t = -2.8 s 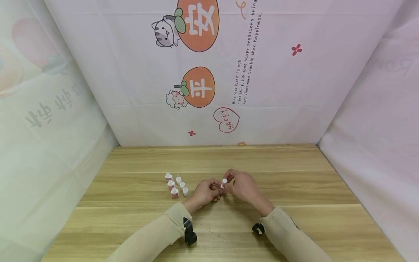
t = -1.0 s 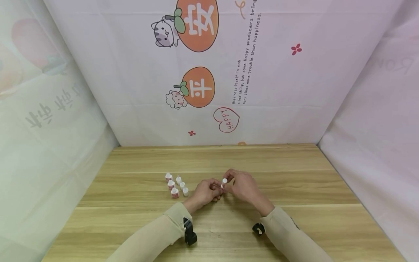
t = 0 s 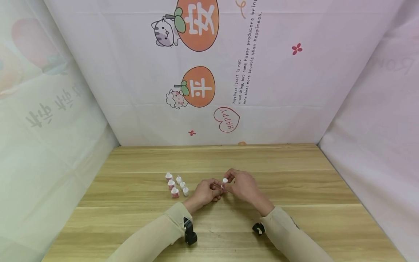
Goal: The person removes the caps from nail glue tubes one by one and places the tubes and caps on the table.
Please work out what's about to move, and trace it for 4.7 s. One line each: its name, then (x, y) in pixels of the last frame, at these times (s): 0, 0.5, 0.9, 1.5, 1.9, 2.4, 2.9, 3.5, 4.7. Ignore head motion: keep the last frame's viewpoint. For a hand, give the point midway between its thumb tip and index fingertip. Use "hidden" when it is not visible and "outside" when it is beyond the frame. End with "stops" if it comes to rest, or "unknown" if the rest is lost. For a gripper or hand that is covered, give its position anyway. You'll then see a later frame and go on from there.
small white nail glue tube: (225, 181) (226, 181) (226, 181) (226, 180) (226, 180) (226, 180) (225, 181) (229, 176) (239, 178)
right hand: (227, 183) (227, 183) (227, 183) (228, 183) (228, 183) (228, 183) (228, 183) (231, 178) (239, 178)

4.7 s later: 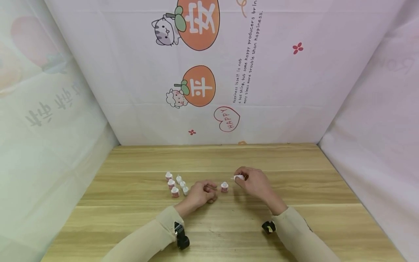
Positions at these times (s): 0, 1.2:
small white nail glue tube: (239, 178) (234, 186)
right hand: (239, 177) (238, 186)

